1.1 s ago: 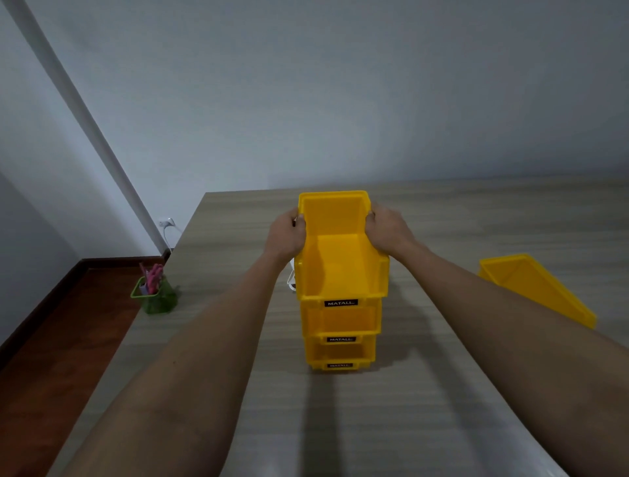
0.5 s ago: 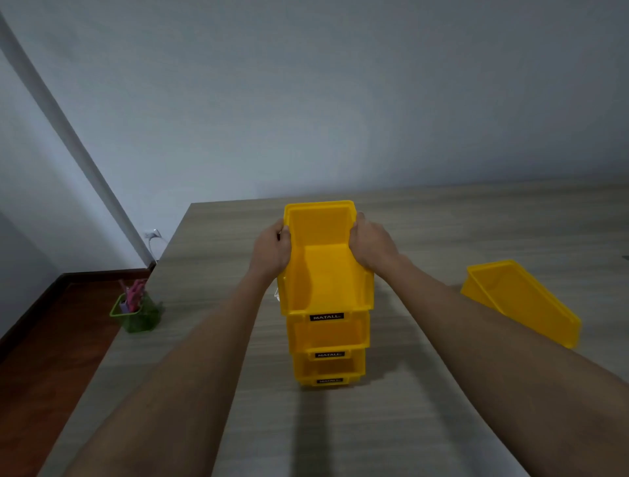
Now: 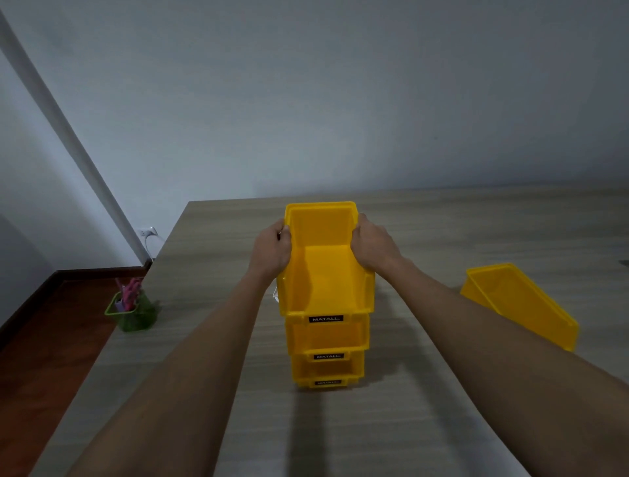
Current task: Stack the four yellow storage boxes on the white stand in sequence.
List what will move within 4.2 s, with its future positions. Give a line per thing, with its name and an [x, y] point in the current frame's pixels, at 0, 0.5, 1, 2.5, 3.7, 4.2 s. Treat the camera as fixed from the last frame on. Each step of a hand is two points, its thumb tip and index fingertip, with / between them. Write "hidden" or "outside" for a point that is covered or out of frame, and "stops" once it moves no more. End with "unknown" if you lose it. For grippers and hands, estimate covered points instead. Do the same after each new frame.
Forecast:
yellow storage box: [520, 305] [520, 305] [520, 305] [520, 305] [526, 342] [457, 235]
left hand: [287, 223]/[295, 233] [288, 223]/[298, 231] [286, 223]/[296, 233] [482, 252]/[465, 241] [488, 296]/[476, 314] [420, 181]/[399, 181]
right hand: [355, 225]/[357, 221] [357, 221]/[352, 222] [355, 220]/[351, 219] [530, 259]/[531, 243] [548, 302]/[545, 312] [500, 186]/[490, 209]

